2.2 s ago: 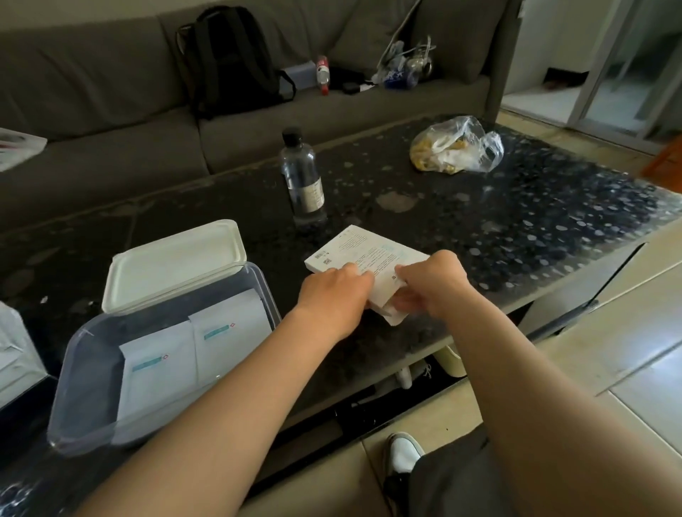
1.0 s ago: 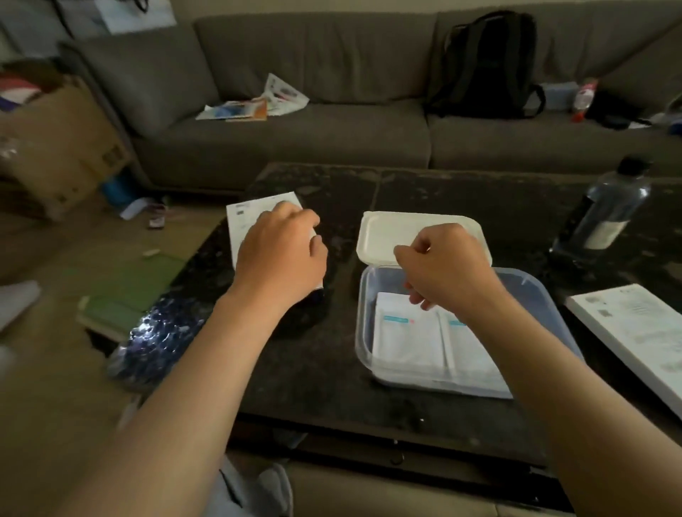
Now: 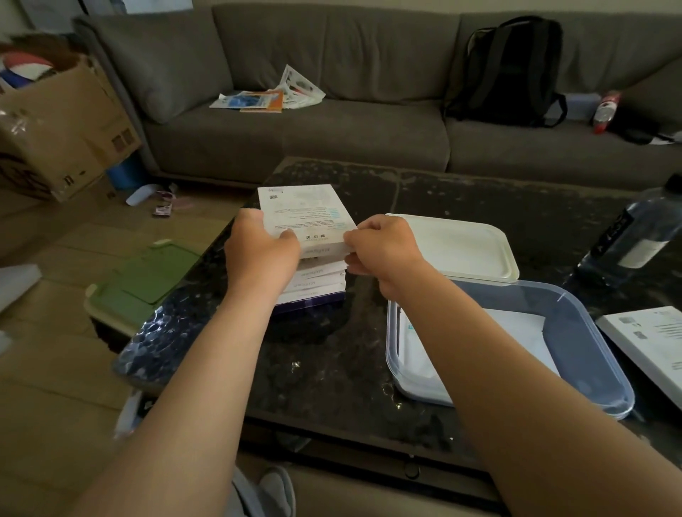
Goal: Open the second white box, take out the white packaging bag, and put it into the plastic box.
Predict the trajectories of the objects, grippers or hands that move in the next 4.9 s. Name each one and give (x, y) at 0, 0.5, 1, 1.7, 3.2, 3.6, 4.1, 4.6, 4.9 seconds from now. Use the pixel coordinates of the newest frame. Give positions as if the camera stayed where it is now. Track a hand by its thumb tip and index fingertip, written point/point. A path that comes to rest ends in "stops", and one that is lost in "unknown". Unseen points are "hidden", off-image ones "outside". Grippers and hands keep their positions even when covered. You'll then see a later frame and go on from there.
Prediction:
white cardboard box: (306, 220) (400, 221) (433, 246) (420, 245) (418, 223) (415, 233) (431, 240) (430, 242) (433, 248)
left hand: (285, 230)/(271, 213) (413, 237)/(403, 206) (466, 278)/(455, 238) (442, 271)/(439, 238) (439, 263)/(428, 223) (438, 252)/(427, 219) (430, 235)/(447, 229) (427, 240)/(435, 227) (426, 240)/(439, 233)
right hand: (350, 235)/(350, 238) (472, 242)/(466, 235) (482, 280)/(470, 261) (484, 282)/(478, 284) (483, 274)/(474, 266) (485, 280)/(472, 258) (485, 274)/(497, 245) (513, 251)/(494, 256) (518, 252)/(487, 263)

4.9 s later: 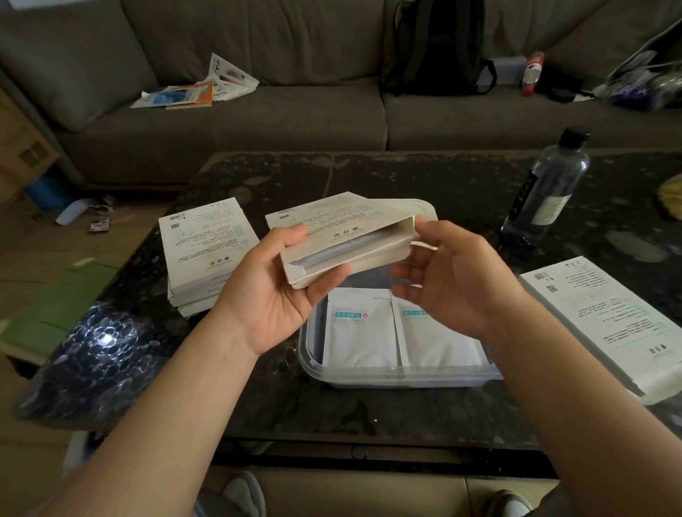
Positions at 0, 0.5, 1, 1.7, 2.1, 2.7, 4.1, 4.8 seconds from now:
white cardboard box: (339, 232) (338, 230) (307, 217) (302, 224) (311, 232) stops
white sachet with teal label: hidden hidden hidden hidden hidden hidden (352, 270) (331, 230)
left hand: (310, 227)/(334, 217) (317, 223)/(336, 219) (307, 233)/(312, 209) (297, 217)/(313, 216) (308, 226)/(313, 215) (310, 225)/(317, 214) (316, 231)/(316, 216) (300, 206)/(329, 216)
right hand: (409, 227)/(387, 242) (410, 222)/(391, 237) (328, 282)/(321, 279) (309, 279)/(316, 265) (346, 268)/(338, 251) (347, 275)/(341, 249) (355, 274)/(357, 268) (356, 218)/(351, 225)

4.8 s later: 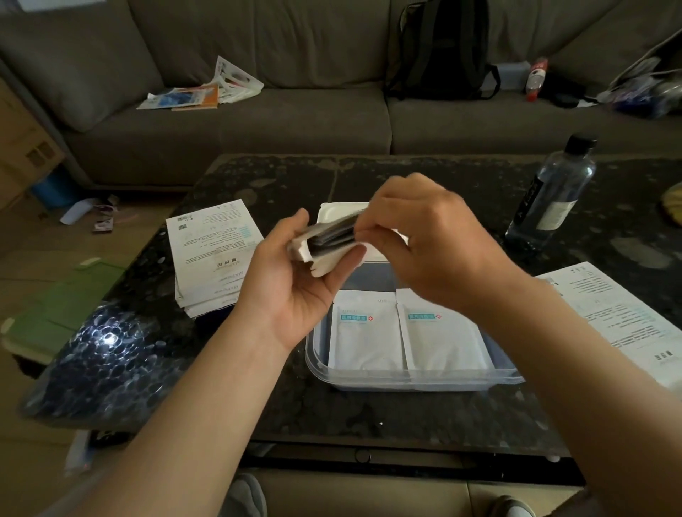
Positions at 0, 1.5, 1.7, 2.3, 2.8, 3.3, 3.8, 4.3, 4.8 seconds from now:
white cardboard box: (324, 237) (271, 203) (283, 207) (291, 215) (299, 216) (311, 220) (324, 228) stops
white sachet with teal label: (343, 233) (393, 321) (386, 326) (374, 334) (366, 333) stops
left hand: (310, 210)/(339, 219) (264, 190)/(262, 192) (275, 196)/(276, 198) (290, 204)/(288, 200) (300, 208)/(296, 202) (310, 210)/(307, 201) (315, 215)/(326, 211) (319, 217)/(325, 212) (324, 220)/(329, 214)
right hand: (366, 222)/(360, 229) (388, 261)/(383, 267) (374, 286)/(371, 273) (382, 359)/(363, 313) (368, 359)/(352, 314) (383, 241)/(373, 224) (358, 273)/(350, 228) (361, 260)/(348, 225) (373, 264)/(375, 248)

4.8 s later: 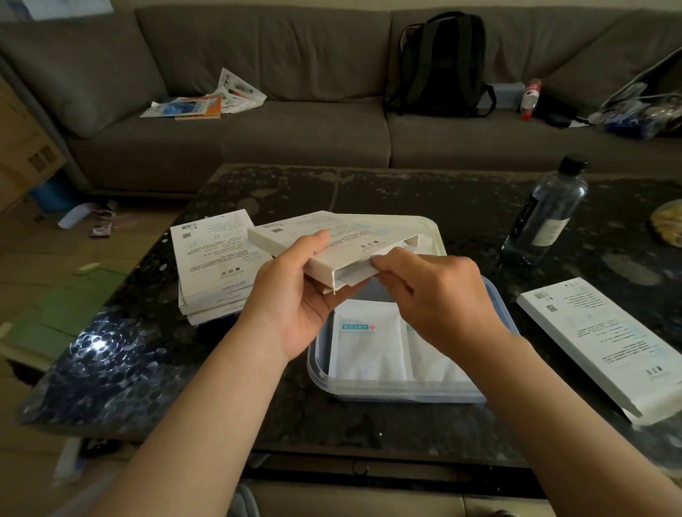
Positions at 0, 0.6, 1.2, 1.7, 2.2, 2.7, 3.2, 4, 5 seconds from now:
white cardboard box: (334, 243) (325, 238) (315, 237) (322, 241) (329, 243) (334, 244) (341, 248) (358, 254) (333, 244)
white sachet with teal label: (364, 268) (348, 241) (448, 262) (440, 337) (434, 340) (437, 341) (435, 343) (455, 354) (455, 354)
white sachet with teal label: hidden hidden hidden hidden hidden hidden hidden (372, 266) (416, 235)
left hand: (330, 233)/(334, 227) (316, 218)/(336, 224) (318, 226)/(315, 224) (324, 228)/(318, 227) (332, 230)/(323, 228) (337, 234)/(328, 230) (336, 232)/(337, 232) (344, 228)/(364, 231) (331, 230)/(328, 227)
right hand: (376, 277)/(378, 261) (392, 228)/(387, 223) (497, 192)/(491, 204) (429, 294)/(427, 276) (400, 369)/(397, 311) (404, 376)/(403, 313) (403, 360)/(407, 315) (386, 279)/(376, 248) (435, 227)/(444, 228)

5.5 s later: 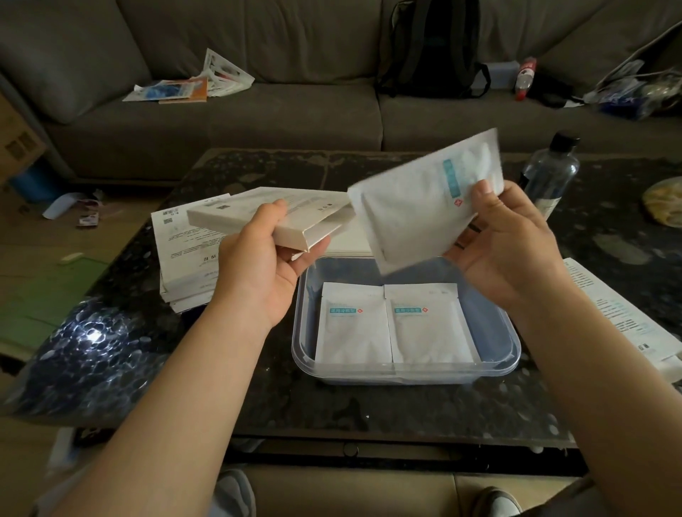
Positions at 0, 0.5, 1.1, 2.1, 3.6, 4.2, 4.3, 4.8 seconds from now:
white cardboard box: (279, 212) (274, 211) (281, 212) (299, 216) (316, 232) (301, 225) (301, 226) (291, 216)
white sachet with teal label: (426, 203) (369, 304) (356, 320) stops
white sachet with teal label: hidden hidden hidden hidden (352, 255) (407, 206) (414, 202) (437, 289)
left hand: (288, 202)/(277, 201) (280, 201)/(270, 201) (286, 200)/(277, 202) (302, 204)/(296, 205) (316, 221)/(321, 216) (306, 212)/(299, 210) (307, 213)/(298, 209) (298, 206)/(284, 204)
right hand: (472, 187)/(463, 193) (373, 262)/(369, 264) (360, 320)/(371, 264) (361, 359)/(342, 302) (365, 250)/(372, 244) (420, 193)/(433, 202) (434, 189)/(445, 196) (438, 231)/(443, 237)

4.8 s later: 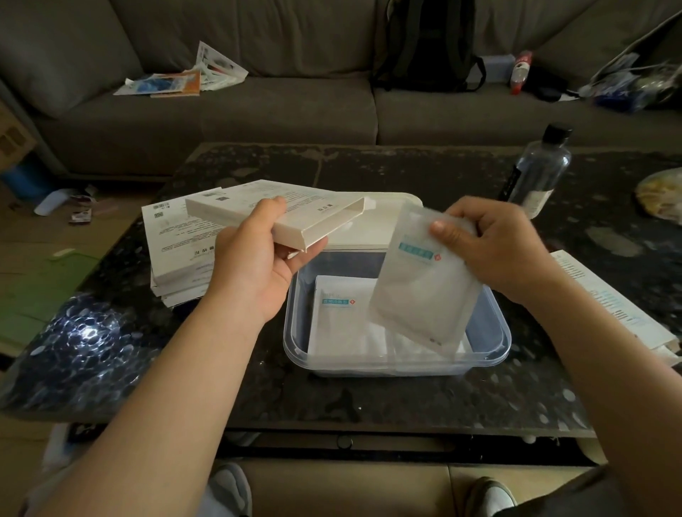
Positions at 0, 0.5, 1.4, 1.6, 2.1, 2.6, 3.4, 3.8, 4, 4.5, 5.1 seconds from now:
white cardboard box: (281, 208) (287, 212) (298, 213) (299, 213) (297, 215) (311, 212) (328, 222) (317, 210) (303, 214) (254, 194) (256, 196)
white sachet with teal label: (426, 279) (408, 313) (419, 314) (420, 315) (419, 316) (423, 323) stops
white sachet with teal label: hidden hidden hidden hidden hidden hidden (343, 234) (368, 208) (404, 170) (393, 256) (350, 306)
left hand: (288, 198)/(274, 197) (293, 201)/(281, 200) (304, 204)/(291, 202) (305, 206)/(292, 203) (300, 205)/(289, 203) (297, 192)/(303, 196) (309, 193)/(331, 201) (288, 196)/(295, 200) (283, 193)/(287, 197) (254, 182)/(251, 184) (258, 186)/(247, 188)
right hand: (429, 222)/(434, 228) (397, 283)/(399, 247) (388, 348)/(381, 297) (388, 350)/(381, 298) (390, 351)/(380, 298) (378, 245)/(374, 225) (368, 238)/(357, 225) (398, 200)/(405, 202) (452, 163)/(453, 175) (428, 204)/(423, 208) (348, 295)/(348, 247)

